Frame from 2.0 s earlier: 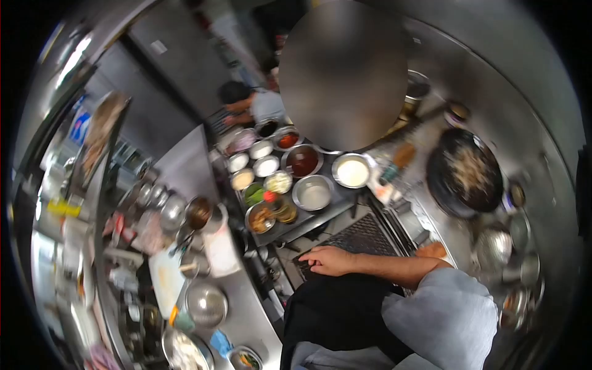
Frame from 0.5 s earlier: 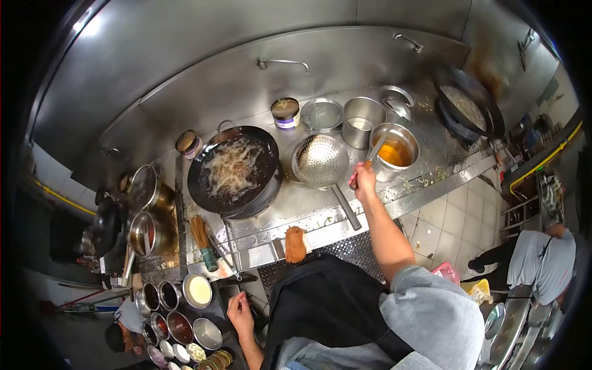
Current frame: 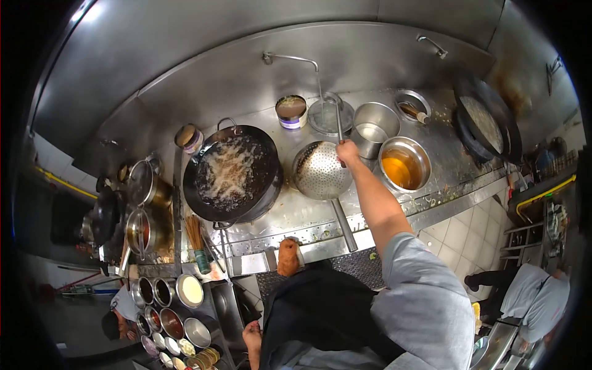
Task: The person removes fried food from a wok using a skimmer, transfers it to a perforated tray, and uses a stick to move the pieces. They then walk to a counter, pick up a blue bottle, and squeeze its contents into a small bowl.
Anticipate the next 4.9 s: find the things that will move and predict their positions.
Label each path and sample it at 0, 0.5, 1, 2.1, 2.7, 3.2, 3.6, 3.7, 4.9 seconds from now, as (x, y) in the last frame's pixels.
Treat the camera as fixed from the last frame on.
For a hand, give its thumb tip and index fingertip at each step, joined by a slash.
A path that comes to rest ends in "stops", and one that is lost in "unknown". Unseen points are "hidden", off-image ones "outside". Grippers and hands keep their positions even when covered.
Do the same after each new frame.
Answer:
steel ladle with wooden handle: (339, 125) (340, 151) (336, 104) (396, 184) stops
wire mesh skimmer: (140, 183) (140, 183) (140, 183) (152, 172) (206, 165) (216, 184) (215, 186) (215, 184) (207, 159)
batch of golden fried pieces: (228, 170) (228, 170) (228, 170) (228, 170) (228, 170) (233, 182) (232, 186) (233, 185) (234, 177)
left hand: (256, 323)/(258, 322) (257, 313)/(260, 313) (248, 296)/(248, 292) (156, 241)/(154, 232) (178, 229)/(179, 220) (176, 244)/(181, 237) (171, 252)/(175, 243) (171, 252)/(175, 242) (171, 247)/(168, 235)
right hand: (339, 147)/(340, 147) (349, 194)/(347, 190) (349, 153)/(353, 137) (357, 279)/(359, 280) (342, 288)/(345, 285) (327, 304)/(326, 302) (332, 297)/(335, 292) (330, 297)/(334, 291) (327, 300)/(331, 295)

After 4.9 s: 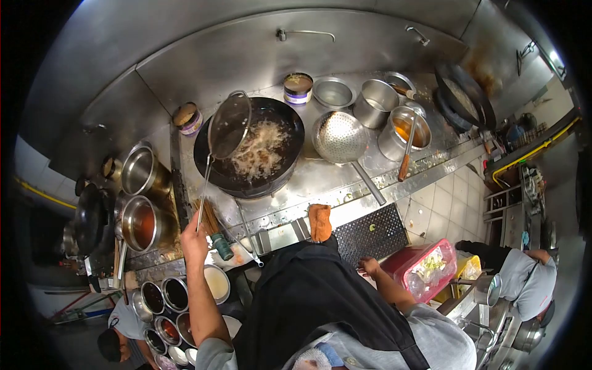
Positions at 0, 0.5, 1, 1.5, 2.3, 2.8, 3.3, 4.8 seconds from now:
wire mesh skimmer: (229, 126) (206, 128) (201, 134) (196, 132) (133, 173) stops
left hand: (201, 223)/(197, 208) (201, 228)/(195, 215) (199, 228)/(194, 216) (196, 224)/(190, 211) (148, 243)/(152, 236) (304, 310)/(300, 307) (345, 322)/(351, 320) (300, 335)/(302, 335)
right hand: (359, 262)/(359, 259) (358, 260)/(358, 255) (355, 260)/(355, 256) (360, 260)/(360, 254) (364, 253)/(362, 250) (360, 231)/(357, 232) (351, 230)/(347, 229) (377, 301)/(377, 293)

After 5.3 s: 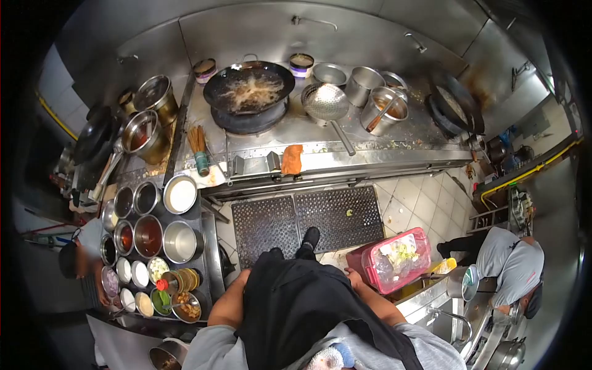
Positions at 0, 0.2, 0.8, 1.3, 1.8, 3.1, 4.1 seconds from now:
wire mesh skimmer: (152, 92) (152, 92) (152, 92) (152, 92) (152, 92) (227, 86) (255, 90)
batch of golden fried pieces: (252, 93) (252, 93) (252, 93) (252, 93) (252, 93) (252, 93) (270, 93)
left hand: (258, 273)/(257, 275) (257, 274)/(259, 274) (262, 277)/(261, 277) (255, 268)/(254, 262) (197, 177)/(199, 177) (195, 116)/(198, 115) (215, 124)/(218, 123)
right hand: (338, 276)/(341, 267) (347, 279)/(350, 271) (345, 278)/(346, 269) (342, 252)/(344, 247) (342, 213)/(342, 211) (334, 199)/(333, 199) (323, 134)/(323, 134)

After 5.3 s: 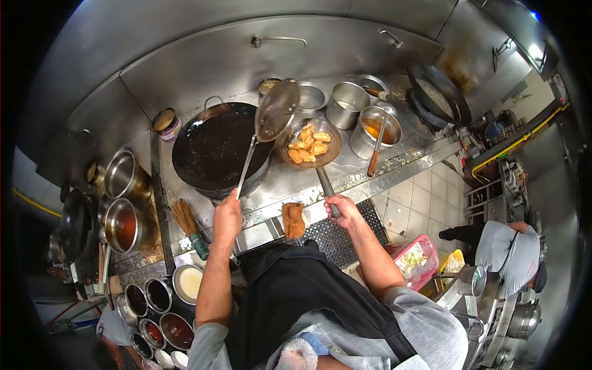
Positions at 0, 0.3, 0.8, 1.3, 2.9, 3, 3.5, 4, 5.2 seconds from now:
wire mesh skimmer: (278, 110) (149, 139) (118, 169) stops
perforated steel strainer with handle: (313, 143) (303, 146) (303, 149) (307, 148) (313, 145) (313, 145) (329, 148) (329, 147) (318, 149)
wooden chopstick: hidden hidden hidden hidden hidden (194, 357) (316, 151) (314, 149) (319, 143)
batch of golden fried pieces: (309, 144) (302, 148) (302, 149) (304, 148) (309, 146) (309, 146) (326, 146) (327, 145) (318, 145)
golden fried piece: hidden hidden hidden hidden hidden hidden (328, 154) (321, 155) (316, 164)
left hand: (236, 202)/(236, 188) (163, 217)/(165, 214) (133, 258)/(136, 255) (273, 363)/(268, 361) unknown
right hand: (326, 199)/(326, 198) (323, 192)/(322, 192) (329, 198)/(327, 200) (340, 191)/(340, 201) unknown

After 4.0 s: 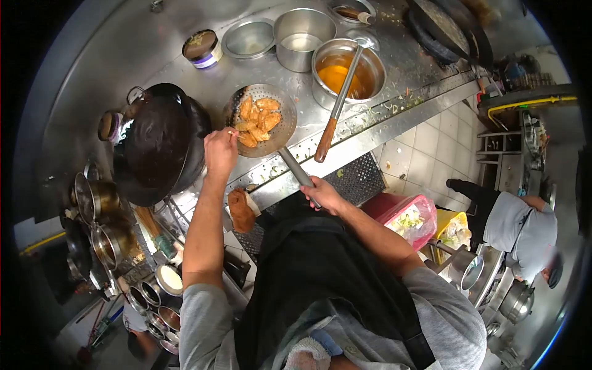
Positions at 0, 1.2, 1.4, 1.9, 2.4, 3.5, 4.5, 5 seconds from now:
wooden chopstick: (234, 134) (234, 128) (240, 128) (248, 125) (216, 154) (130, 217) (232, 159) (246, 137)
golden fried piece: (247, 140) (254, 141) (255, 140) (257, 138) (242, 142) (136, 195) (157, 168) (157, 168)
left hand: (236, 135)/(235, 134) (241, 128)/(238, 130) (246, 128)/(243, 130) (252, 127)/(248, 128) (203, 159)/(206, 158) (124, 226)/(126, 225) (223, 168)/(221, 165) (249, 136)/(247, 135)
right hand: (301, 189)/(304, 189) (266, 137)/(264, 135) (266, 136)/(264, 137) (266, 136)/(265, 137) (263, 178)/(261, 163) (278, 207)/(274, 195) (301, 184)/(301, 184) (307, 186)/(308, 185)

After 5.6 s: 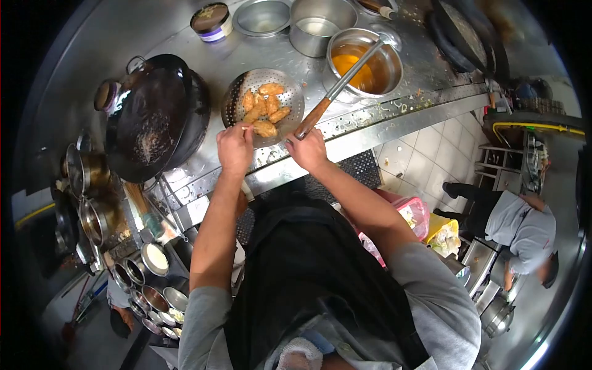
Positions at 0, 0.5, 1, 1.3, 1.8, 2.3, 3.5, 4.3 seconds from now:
perforated steel strainer with handle: (264, 107) (263, 106) (263, 106) (263, 106) (263, 106) (252, 113) (257, 110) (257, 111)
wooden chopstick: (248, 128) (245, 126) (257, 121) (249, 114) (253, 113) hidden (122, 198) (205, 156)
batch of golden fried pieces: (265, 107) (263, 101) (263, 101) (263, 101) (263, 101) (252, 110) (256, 108) (259, 107)
golden fried piece: (265, 129) (262, 128) (267, 126) (266, 125) (267, 125) (260, 131) (131, 173) (137, 155)
left hand: (252, 128)/(249, 128) (248, 126)/(244, 126) (259, 120)/(256, 120) (256, 115)/(253, 115) (259, 114)/(255, 114) (251, 127)/(248, 128) (114, 213)/(117, 210) (193, 165)/(193, 164)
right hand: (289, 145)/(289, 137) (274, 131)/(273, 125) (280, 123)/(278, 123) (279, 122)/(277, 123) (279, 124)/(276, 118) (304, 158)/(311, 153) (349, 172)/(351, 174) (309, 176)/(309, 178)

